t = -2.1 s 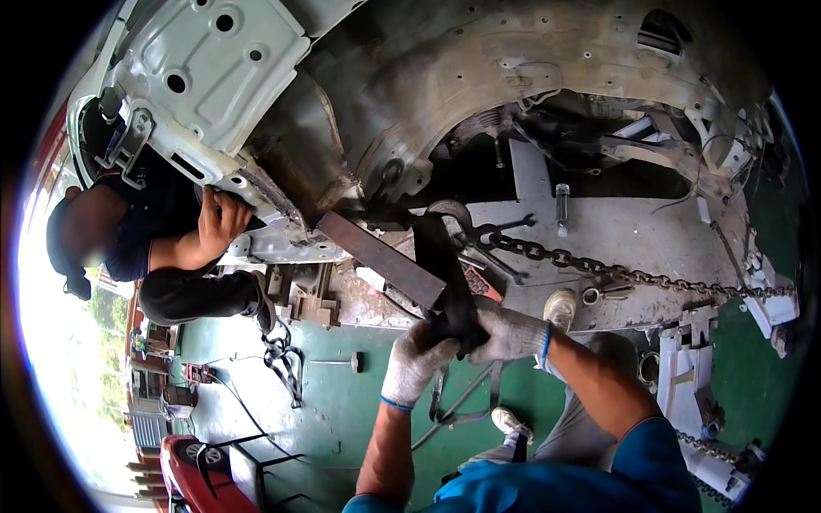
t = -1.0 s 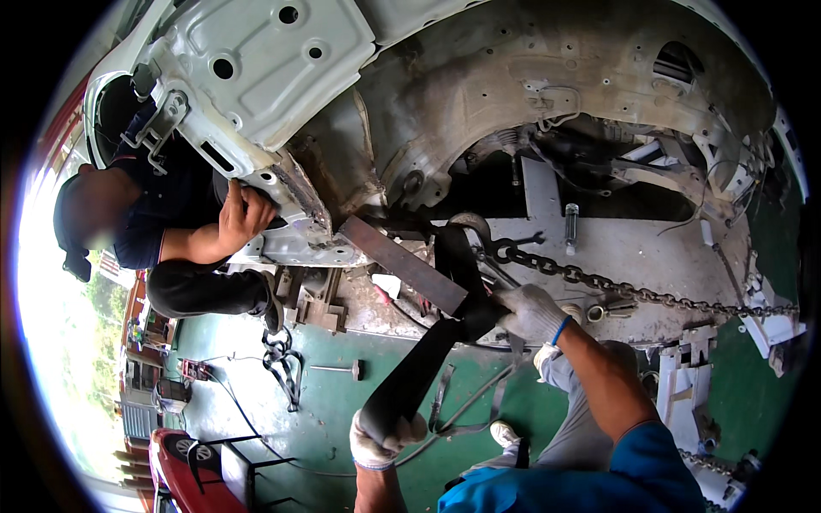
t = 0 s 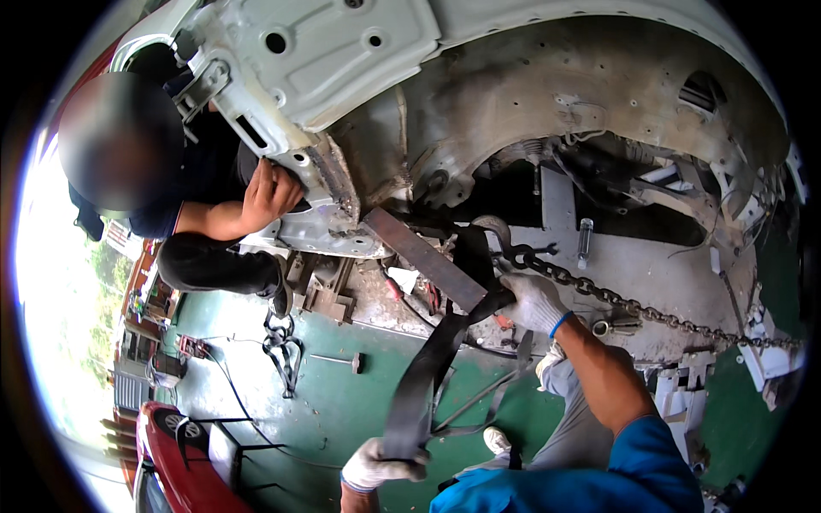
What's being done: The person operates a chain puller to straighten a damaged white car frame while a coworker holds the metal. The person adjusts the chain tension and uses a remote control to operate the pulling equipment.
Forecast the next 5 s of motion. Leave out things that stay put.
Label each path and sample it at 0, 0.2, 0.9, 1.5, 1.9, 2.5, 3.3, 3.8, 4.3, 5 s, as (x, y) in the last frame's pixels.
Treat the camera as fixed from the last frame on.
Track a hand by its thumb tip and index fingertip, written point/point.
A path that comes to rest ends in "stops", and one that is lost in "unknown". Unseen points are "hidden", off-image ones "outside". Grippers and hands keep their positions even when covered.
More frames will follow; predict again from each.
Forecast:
black webbing strap: (470, 313) (478, 311) (470, 316) (478, 297) (477, 300) (471, 307) (493, 336) (454, 325) (462, 311) (483, 317)
left hand: (407, 475)/(416, 472) (384, 465)/(398, 459) (376, 400)/(383, 395) (468, 328)/(462, 318) (450, 324)/(448, 345) (480, 346)/(482, 343) (502, 350)/(506, 334) (453, 369)/(452, 356) (459, 341)/(465, 332) (464, 330)/(456, 323)
right hand: (503, 300)/(499, 285) (502, 297)/(503, 285) (509, 280)/(507, 268) (499, 289)/(499, 280) (503, 265)/(499, 256) (530, 313)/(536, 301) (522, 324)/(521, 318) (472, 334)/(472, 334) (477, 327)/(472, 332) (497, 339)/(484, 322)

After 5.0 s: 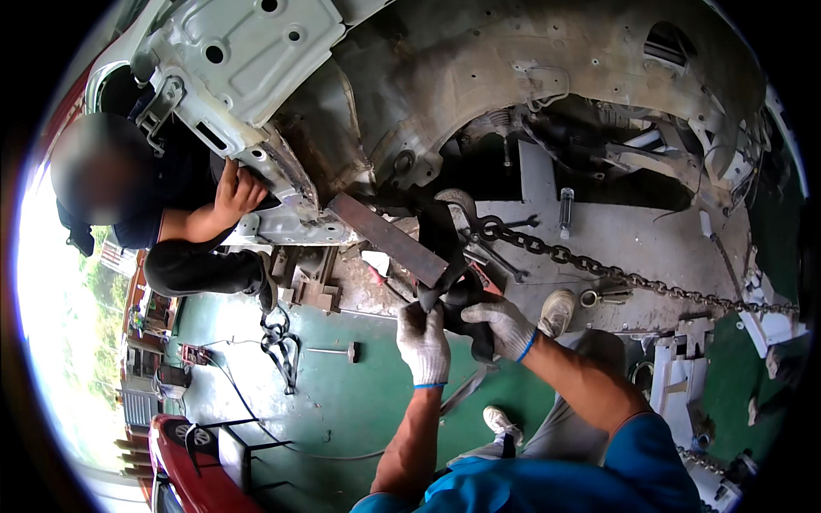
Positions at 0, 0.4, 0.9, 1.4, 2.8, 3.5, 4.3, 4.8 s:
black webbing strap: (452, 292) (455, 294) (456, 290) (449, 311) (473, 291) (467, 269) (446, 275) (462, 254)
left hand: (434, 308)/(426, 301) (427, 314)/(429, 287) (458, 305)/(457, 296) (460, 362)/(456, 346) (451, 383)/(447, 354) (438, 325)/(453, 326) (383, 346)/(407, 351) (465, 302)/(471, 313)
right hand: (466, 314)/(452, 298) (466, 322)/(451, 306) (469, 323)/(462, 311) (483, 318)/(482, 309) (497, 250)/(501, 248) (499, 214)/(492, 214) (491, 213)/(477, 217) (490, 210)/(478, 208)

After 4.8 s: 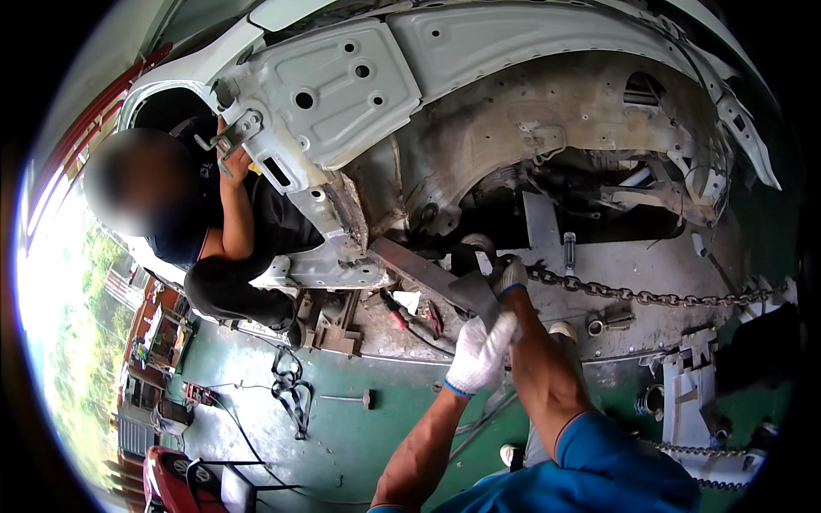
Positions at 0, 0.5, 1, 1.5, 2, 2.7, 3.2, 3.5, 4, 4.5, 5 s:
black webbing strap: (477, 295) (475, 288) (516, 326) stops
red remote control: (492, 323) (492, 323) (492, 323) (492, 323) (492, 323) (492, 323) (496, 324) (542, 382) (566, 425) stops
left hand: (492, 318)/(497, 328) (423, 320)/(435, 348) (423, 423)/(428, 424) (477, 432)/(480, 426) (476, 435)/(478, 436) (447, 463)/(447, 462) outside (524, 417)/(514, 410) (548, 429)/(549, 432) (571, 425)/(568, 433) (563, 418)/(567, 416)
right hand: (498, 258)/(487, 257) (478, 251)/(465, 258) (620, 311)/(616, 322) (630, 478)/(624, 486) (623, 428)/(622, 436) (572, 390)/(580, 388) (497, 341)/(510, 322) (541, 414)/(568, 383) (549, 463)/(550, 452) (563, 455)/(562, 439) (563, 449)/(563, 430)

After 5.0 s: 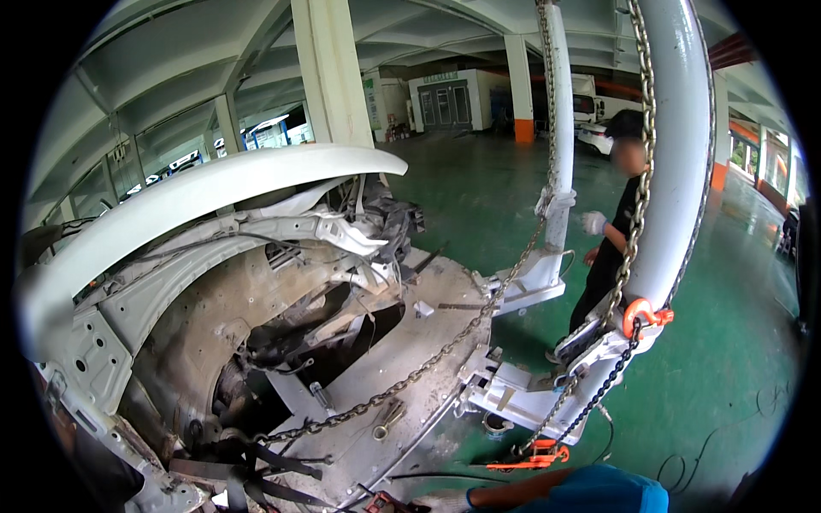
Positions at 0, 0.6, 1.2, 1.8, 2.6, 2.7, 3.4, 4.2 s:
red remote control: (390, 504) (389, 510) hidden hidden outside outside outside outside
left hand: (387, 503)/(389, 500) (386, 507)/(382, 501) (391, 495)/(393, 497) (386, 494)/(391, 495) (397, 505)/(390, 502) (397, 506)/(390, 503) outside outside
right hand: outside/(410, 508) outside/(415, 510) (414, 501)/(409, 496) (417, 509)/(408, 503) outside/(424, 511) outside/(425, 512) outside outside

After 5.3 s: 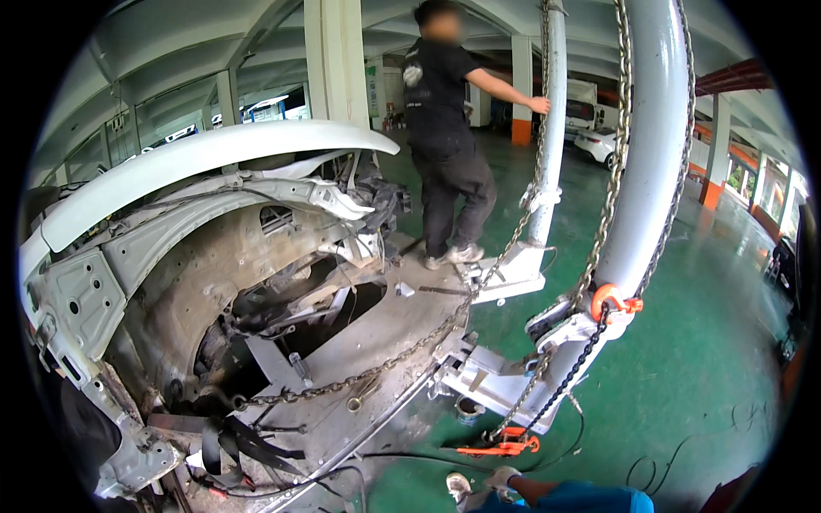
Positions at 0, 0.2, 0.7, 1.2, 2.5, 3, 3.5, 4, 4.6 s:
right hand: (481, 484)/(491, 485) (475, 479)/(486, 483) (465, 476)/(474, 474) (471, 479)/(482, 476) stops

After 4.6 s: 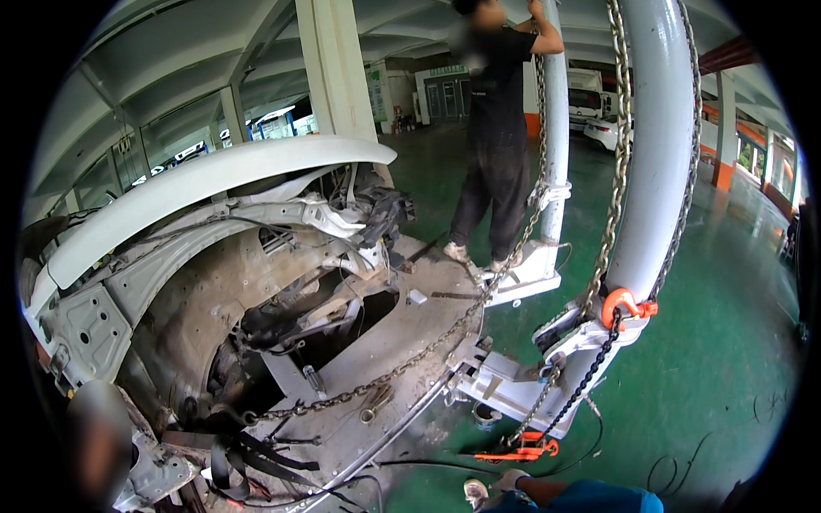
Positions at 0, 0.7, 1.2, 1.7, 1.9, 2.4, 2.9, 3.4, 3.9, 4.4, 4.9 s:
long steel chain with hook: (398, 372) (398, 372) (398, 372) (406, 303) (409, 287) (418, 302) (417, 311) (413, 306) (416, 319) (423, 318) (416, 320)
left hand: outside outside (358, 486)/(358, 485) (354, 408)/(356, 410) (360, 391)/(364, 392) (352, 392)/(356, 394) (343, 406)/(348, 408) (333, 423)/(342, 428) (331, 446)/(338, 448) (336, 411)/(341, 410) (336, 430)/(336, 427)
right hand: (489, 487)/(500, 483) (489, 480)/(498, 484) (447, 347)/(446, 354) (428, 264)/(427, 270) (431, 244)/(431, 248) (436, 262)/(438, 268) (439, 269)/(441, 275) (442, 264)/(443, 267) (442, 276)/(441, 281) (444, 278)/(445, 282) (438, 281)/(436, 286)

